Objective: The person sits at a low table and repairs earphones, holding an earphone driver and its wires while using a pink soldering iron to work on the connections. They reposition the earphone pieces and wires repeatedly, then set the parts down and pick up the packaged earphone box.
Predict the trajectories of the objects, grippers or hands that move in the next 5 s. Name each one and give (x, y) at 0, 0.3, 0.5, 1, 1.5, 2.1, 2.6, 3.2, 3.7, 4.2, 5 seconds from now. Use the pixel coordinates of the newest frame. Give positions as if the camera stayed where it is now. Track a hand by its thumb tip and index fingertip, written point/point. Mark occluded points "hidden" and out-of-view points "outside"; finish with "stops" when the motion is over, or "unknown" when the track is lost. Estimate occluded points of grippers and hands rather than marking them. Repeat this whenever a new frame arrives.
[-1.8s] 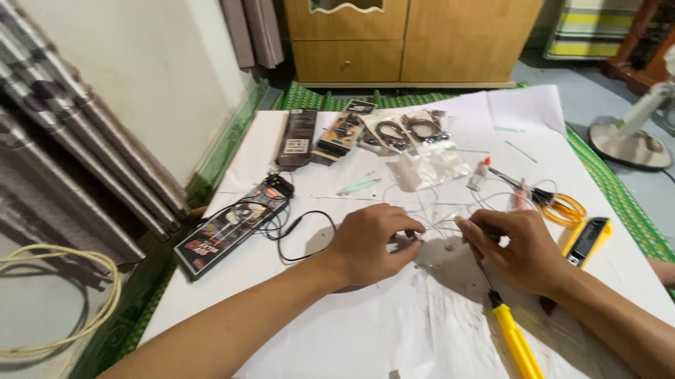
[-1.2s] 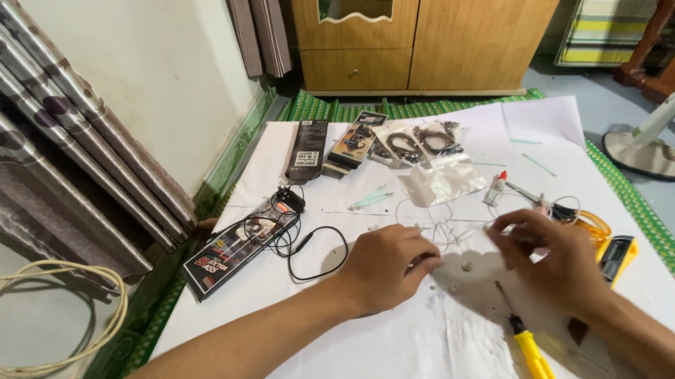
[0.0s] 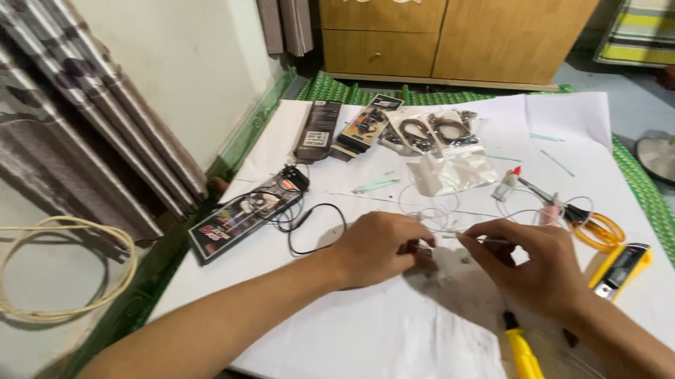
mint green cotton swab: (470, 238) (475, 236) (477, 241) (461, 250) (459, 250) (455, 255) stops
small white earbud shell: (432, 241) (428, 244) (422, 240) (428, 247) (431, 248) (435, 252) (435, 253) (440, 258) (439, 255) stops
left hand: (410, 256)/(428, 244) (411, 258)/(430, 250) (413, 251)/(432, 235) (416, 254)/(436, 235) (426, 255)/(431, 247) (426, 258)/(437, 244) (427, 259)/(437, 250) (422, 259)/(438, 252) (421, 259)/(439, 252) (425, 259)/(438, 252) (429, 258)/(435, 256)
right hand: (472, 248)/(469, 239) (475, 242)/(480, 238) (475, 245)/(480, 241) (465, 262)/(462, 251) (465, 261)/(461, 252) (460, 264)/(453, 253) (462, 262)/(458, 253) (457, 268)/(449, 261) (458, 265)/(454, 261) (460, 265)/(454, 256) (459, 264)/(454, 253)

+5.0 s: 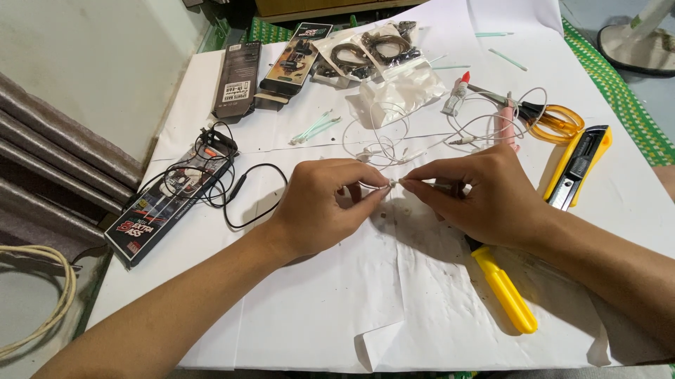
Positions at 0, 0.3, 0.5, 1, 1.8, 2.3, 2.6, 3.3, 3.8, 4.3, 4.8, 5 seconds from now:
mint green cotton swab: (409, 182) (410, 178) (411, 179) (411, 181) (415, 184) (415, 183) (413, 185) (410, 185) (420, 167) (422, 175) stops
small white earbud shell: (391, 183) (387, 178) (393, 182) (393, 183) (394, 184) (395, 186) (395, 188) (395, 186) (395, 175) (407, 211) stops
left hand: (380, 194)/(385, 189) (376, 188)/(381, 183) (380, 196)/(389, 188) (379, 195)/(388, 188) (378, 197)/(390, 189) (383, 197)/(391, 193) (381, 199)/(389, 196) (378, 199)/(390, 193) (376, 187)/(383, 178) (371, 198)/(387, 189) (383, 209)/(396, 194) (383, 205)/(395, 193)
right hand: (417, 192)/(410, 181) (418, 186)/(411, 181) (418, 188)/(411, 181) (418, 194)/(407, 184) (421, 194)/(413, 188) (419, 192)/(416, 190) (420, 197)/(411, 187) (421, 197)/(412, 186) (427, 168)/(431, 166) (420, 183)/(426, 183) (420, 183)/(421, 181) (420, 183)/(419, 184)

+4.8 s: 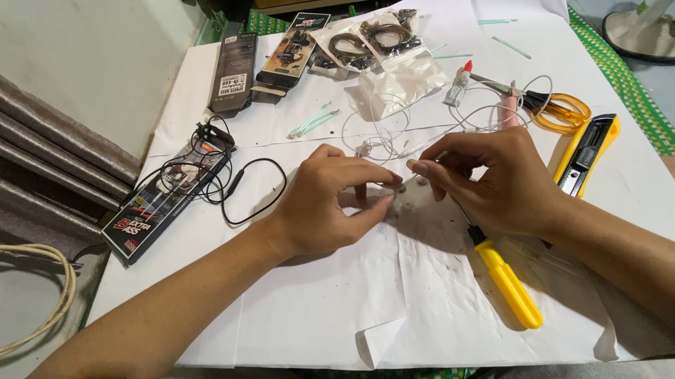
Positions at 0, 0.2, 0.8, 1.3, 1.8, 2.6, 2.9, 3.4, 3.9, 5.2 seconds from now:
mint green cotton swab: (422, 171) (421, 172) (489, 97) (447, 144) (455, 139) (446, 146) (432, 160) (431, 152) (435, 158) (427, 169)
small white earbud shell: (422, 181) (422, 181) (422, 181) (422, 181) (422, 181) (407, 162) (404, 179) (397, 172) (402, 178) (400, 180)
left hand: (382, 203)/(395, 188) (383, 199)/(394, 188) (383, 190)/(387, 167) (403, 218)/(400, 198) (407, 198)/(414, 182) (396, 190)/(405, 168) (395, 191)/(404, 181) (400, 180)/(393, 180) (404, 186)/(398, 179) (402, 188)/(400, 182)
right hand: (420, 177)/(420, 175) (420, 177)/(419, 178) (483, 89)/(478, 109) (445, 135)/(446, 151) (452, 132)/(455, 149) (442, 142)/(440, 153) (436, 163)/(432, 162) (439, 160)/(430, 159) (445, 159)/(428, 160) (434, 174)/(430, 175)

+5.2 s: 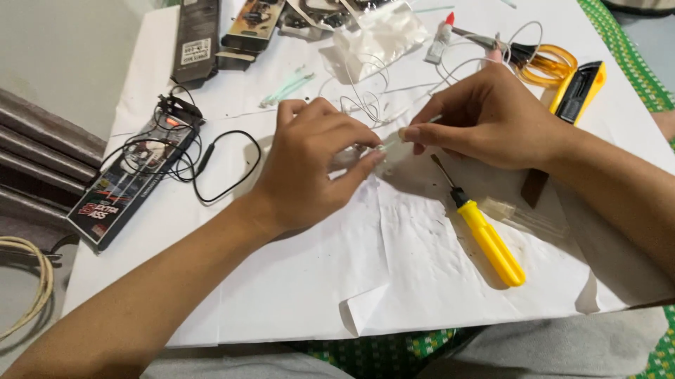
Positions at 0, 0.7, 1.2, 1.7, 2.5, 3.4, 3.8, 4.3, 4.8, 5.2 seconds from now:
left hand: (381, 156)/(379, 150) (376, 160)/(378, 152) (376, 160)/(376, 153) (379, 158)/(374, 152) (381, 159)/(372, 151) (380, 157)/(372, 153) (378, 157)/(372, 151) (370, 147)/(369, 150) (366, 141)/(367, 143) (378, 152)/(372, 148)

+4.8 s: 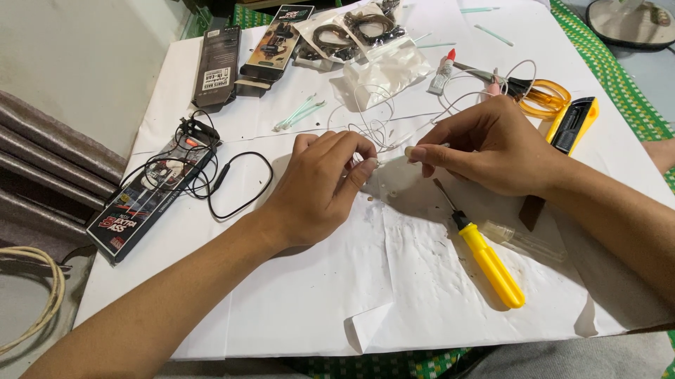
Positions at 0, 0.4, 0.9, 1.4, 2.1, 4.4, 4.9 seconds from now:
small white earbud shell: (377, 162) (378, 164) (380, 169) (382, 168) (382, 176) (398, 180) (398, 180)
left hand: (372, 163)/(373, 165) (382, 174)/(377, 170) (386, 182)/(379, 169) (389, 184)/(379, 170) (387, 187)/(381, 177) unknown

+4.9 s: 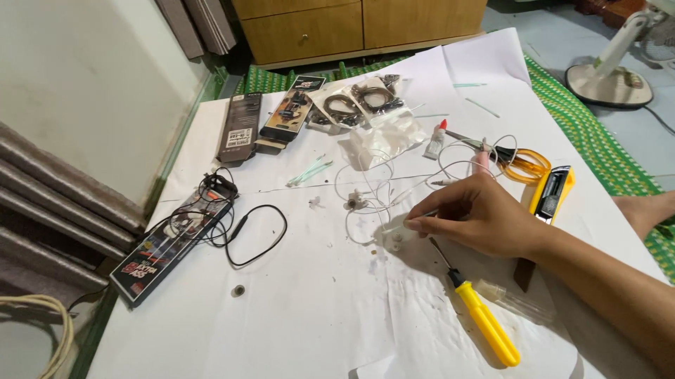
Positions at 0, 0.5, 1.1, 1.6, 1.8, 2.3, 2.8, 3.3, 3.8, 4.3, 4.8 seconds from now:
mint green cotton swab: (413, 221) (417, 198) (430, 199) (464, 161) (453, 170) (445, 181) (446, 193) (432, 222) (421, 226) (417, 225) (415, 224)
right hand: (420, 229)/(409, 222) (425, 200)/(422, 213) (432, 203)/(440, 222) (462, 160)/(465, 181) (458, 166)/(460, 188) (447, 185)/(450, 208) (446, 191)/(454, 215) (441, 227)/(433, 230) (432, 231)/(427, 232) (425, 223)/(420, 226) (424, 223)/(423, 228)

